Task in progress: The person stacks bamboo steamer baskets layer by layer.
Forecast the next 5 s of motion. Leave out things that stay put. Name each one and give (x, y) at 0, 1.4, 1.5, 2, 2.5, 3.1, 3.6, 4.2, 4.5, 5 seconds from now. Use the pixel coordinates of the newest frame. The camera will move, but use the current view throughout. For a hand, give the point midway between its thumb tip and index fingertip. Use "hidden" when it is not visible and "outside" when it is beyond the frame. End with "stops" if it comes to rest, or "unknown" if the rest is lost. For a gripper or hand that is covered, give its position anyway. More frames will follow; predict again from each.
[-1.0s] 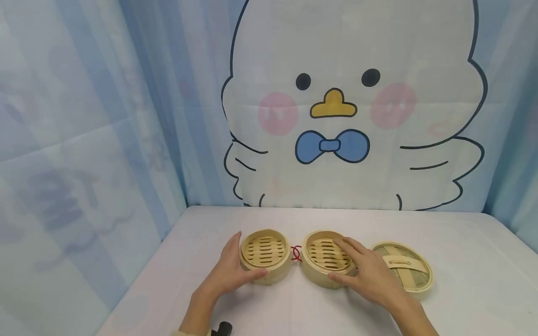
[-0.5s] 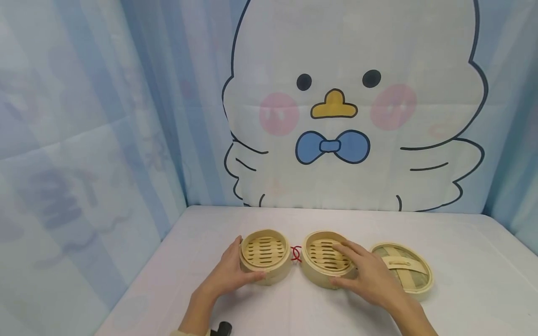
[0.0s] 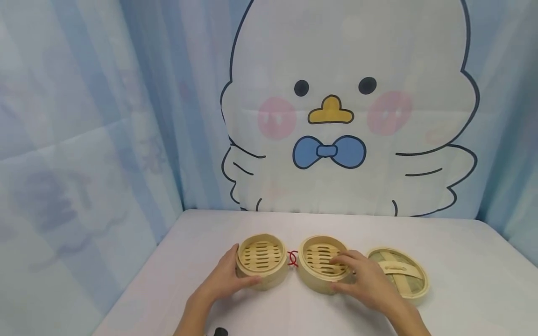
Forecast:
bamboo steamer basket with red handles: (324, 262) (323, 262) (323, 262) (324, 255) (325, 250) (320, 244) (315, 239) (302, 235) (298, 234) (289, 232)
right hand: (329, 272) (330, 275) (330, 274) (332, 268) (332, 264) (327, 259) (323, 254) (311, 249) (306, 248) (298, 246)

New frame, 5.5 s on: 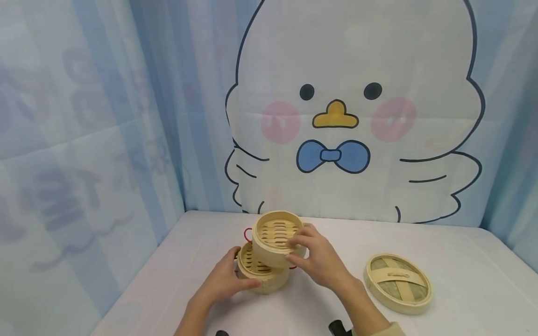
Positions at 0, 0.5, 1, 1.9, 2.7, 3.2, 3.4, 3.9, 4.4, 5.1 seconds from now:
bamboo steamer basket with red handles: (278, 238) (269, 240) (262, 245) stops
left hand: (254, 262) (254, 262) (254, 261) (255, 258) (254, 258) (250, 259) (243, 256) (244, 248) (249, 244) (252, 245)
right hand: (287, 251) (279, 253) (271, 258) (268, 261) (267, 261) (271, 256) (275, 254) (293, 249) (319, 244) (354, 244)

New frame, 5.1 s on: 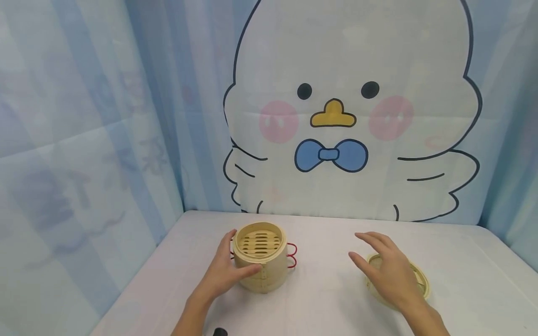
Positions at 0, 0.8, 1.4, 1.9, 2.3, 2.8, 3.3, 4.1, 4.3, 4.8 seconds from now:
woven bamboo steamer lid: (397, 280) (397, 280) (397, 280) (397, 280) (397, 280) (397, 280) (396, 280) (396, 279) (395, 276) (377, 262)
right hand: (352, 243) (381, 250) (385, 255) (389, 258) (390, 264) (390, 268) (391, 271) (392, 270) (392, 268) (376, 253)

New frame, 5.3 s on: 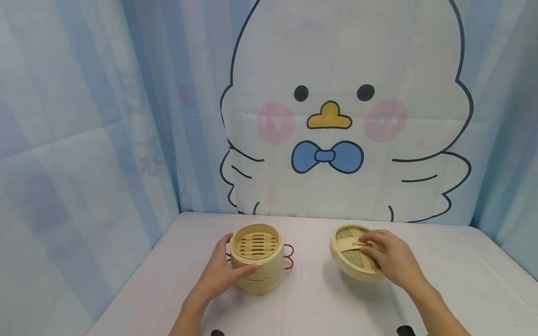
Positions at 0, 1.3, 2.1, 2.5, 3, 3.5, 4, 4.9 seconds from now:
woven bamboo steamer lid: (359, 251) (316, 233) (281, 231) (269, 232) (259, 233) (253, 236) stops
right hand: (359, 244) (319, 227) (284, 223) (273, 224) (261, 225) (255, 228) stops

